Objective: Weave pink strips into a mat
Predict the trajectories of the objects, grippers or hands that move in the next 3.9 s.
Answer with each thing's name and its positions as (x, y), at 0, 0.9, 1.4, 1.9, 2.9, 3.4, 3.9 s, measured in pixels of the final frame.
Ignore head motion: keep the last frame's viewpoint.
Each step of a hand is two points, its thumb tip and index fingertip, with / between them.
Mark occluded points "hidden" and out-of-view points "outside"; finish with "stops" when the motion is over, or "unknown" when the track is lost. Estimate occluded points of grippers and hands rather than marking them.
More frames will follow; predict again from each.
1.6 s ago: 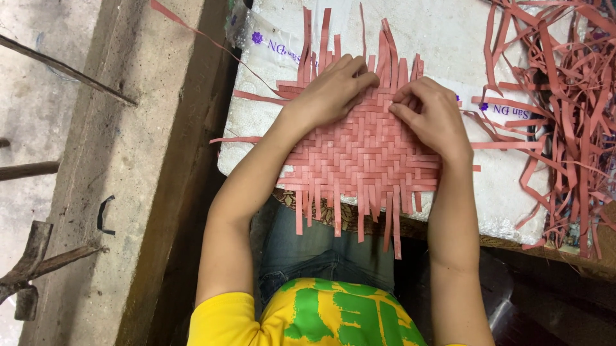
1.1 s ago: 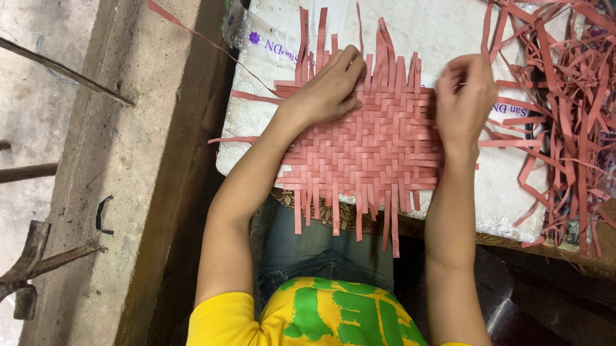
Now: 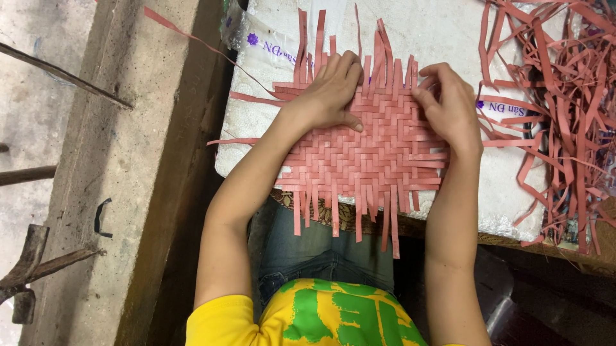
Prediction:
left hand: (362, 130)/(356, 82) (411, 174)/(416, 162) (412, 171)/(425, 165) (410, 169)/(411, 156) (406, 168)/(400, 157) (409, 168)/(398, 159) (408, 157)/(397, 153)
right hand: (416, 90)/(422, 76) (417, 88)/(419, 85) (417, 92)/(420, 90) (419, 87)/(421, 82) (416, 90)/(423, 89) (420, 88)/(424, 90) (440, 79)/(435, 79)

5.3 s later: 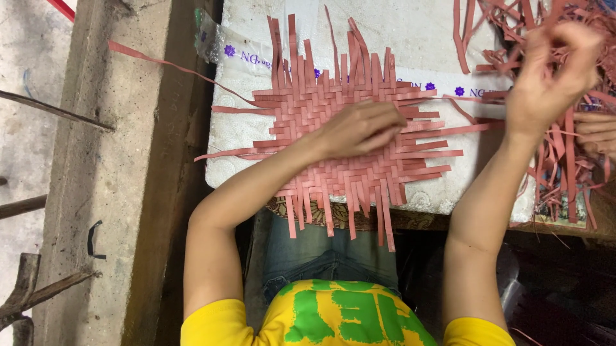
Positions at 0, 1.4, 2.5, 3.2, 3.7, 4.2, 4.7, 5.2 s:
single pink strip: hidden (403, 37) (402, 81) (359, 57) (362, 57) (392, 60) (379, 80) (376, 81)
left hand: (396, 128)/(404, 128) (328, 36)/(340, 25) (390, 126)/(403, 116) (318, 31)/(327, 16) (307, 35)/(317, 52) (277, 37)/(251, 17) (274, 50)/(270, 46) (284, 51)/(279, 39)
right hand: (543, 27)/(547, 33) (441, 47)/(447, 66) (423, 58)/(422, 69) (392, 84)/(394, 89) (398, 77)/(399, 67) (407, 70)/(406, 68) (399, 82)/(398, 84) (398, 87)/(397, 85)

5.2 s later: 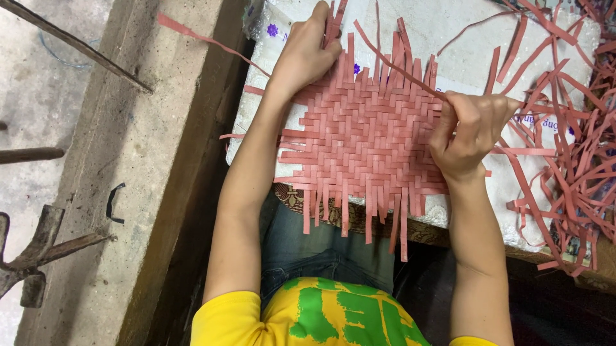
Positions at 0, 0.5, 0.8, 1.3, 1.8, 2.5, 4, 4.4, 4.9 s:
single pink strip: (428, 90) (430, 96) (445, 40) (384, 51) (386, 49) (387, 48) (391, 57) (385, 71) (366, 67)
left hand: (333, 43)/(330, 30) (340, 57)/(338, 37) (335, 54)/(344, 31) (339, 48)/(353, 27) (350, 55)/(347, 29) (352, 52)/(356, 24) (346, 48)/(353, 66) (352, 42)/(349, 4) (287, 56)/(301, 53)
right hand: (452, 101)/(450, 98) (424, 94)/(454, 83) (469, 6)/(456, 27) (363, 48)/(366, 63) (361, 56)/(363, 47) (363, 53)/(366, 47) (387, 51)/(384, 54) (375, 65)/(373, 60) (368, 66)/(364, 67)

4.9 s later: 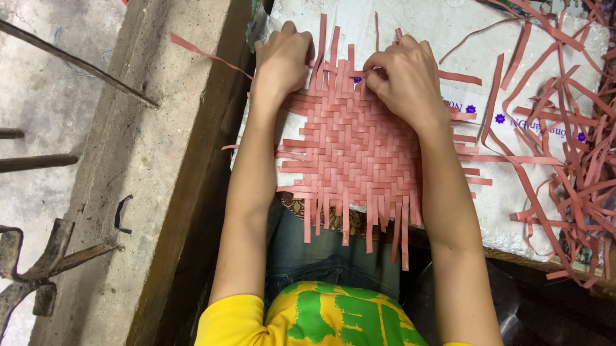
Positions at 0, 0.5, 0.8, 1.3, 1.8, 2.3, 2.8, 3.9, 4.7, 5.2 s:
single pink strip: (371, 74) (368, 77) (370, 86) (367, 89) (365, 92) (362, 93) (360, 96) (366, 94) (389, 89) (384, 94)
left hand: (292, 64)/(307, 61) (297, 65)/(302, 72) (306, 74)/(300, 74) (312, 78)/(299, 75) (318, 81)/(302, 78) (325, 88)/(306, 77) (325, 93)/(305, 75) (349, 48)/outside (353, 91)/(365, 100) (354, 86)/(366, 101)
right hand: (373, 73)/(369, 74) (371, 75)/(365, 77) (369, 83)/(371, 89) (364, 89)/(358, 96) (352, 114)/(348, 88) (359, 110)/(347, 93) (368, 108)/(343, 89) (357, 114)/(364, 90) (386, 132)/(402, 129) (381, 92)/(373, 92)

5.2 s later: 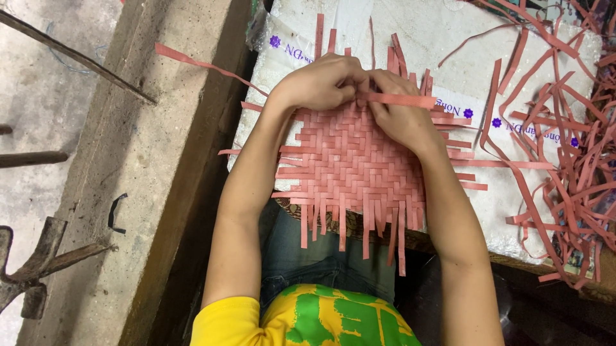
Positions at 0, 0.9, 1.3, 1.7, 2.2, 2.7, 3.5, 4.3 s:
single pink strip: (375, 97) (364, 76) (371, 81) (374, 90) (374, 101) (375, 103) (379, 107) (382, 106)
left hand: (346, 88)/(358, 104) (341, 87)/(356, 98) (338, 86)/(359, 88) (360, 96)/(359, 92) (344, 93)/(354, 100) (344, 140)/(350, 93) (342, 138)/(347, 89) (345, 140)/(355, 79)
right hand: (373, 95)/(365, 95) (368, 102)/(371, 97) (368, 105)/(373, 105) (374, 118)/(359, 99) (384, 100)/(378, 85) (380, 121)/(381, 103) stops

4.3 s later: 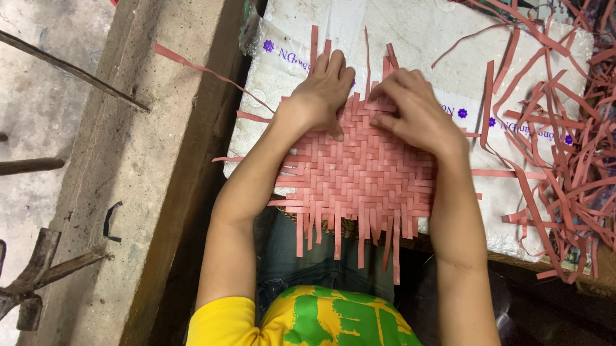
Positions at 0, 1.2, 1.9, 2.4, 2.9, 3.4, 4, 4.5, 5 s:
single pink strip: (373, 107) (380, 105) (378, 103) (384, 106) (381, 108) (386, 101) (375, 107) (379, 109) (379, 112)
left hand: (339, 141)/(346, 80) (365, 121)/(379, 104) (357, 100)/(368, 110) (363, 109)/(369, 111) (358, 103)/(367, 110) (376, 109)/(370, 110) (366, 93)/(366, 99) (374, 106)/(376, 104) (361, 133)/(374, 119)
right hand: (372, 122)/(373, 102) (419, 116)/(430, 112) (396, 79)/(389, 83) (414, 98)/(412, 84) (394, 80)/(399, 51) (403, 101)/(396, 96) (399, 130)/(379, 117) (400, 128)/(381, 121) (412, 128)/(414, 103)

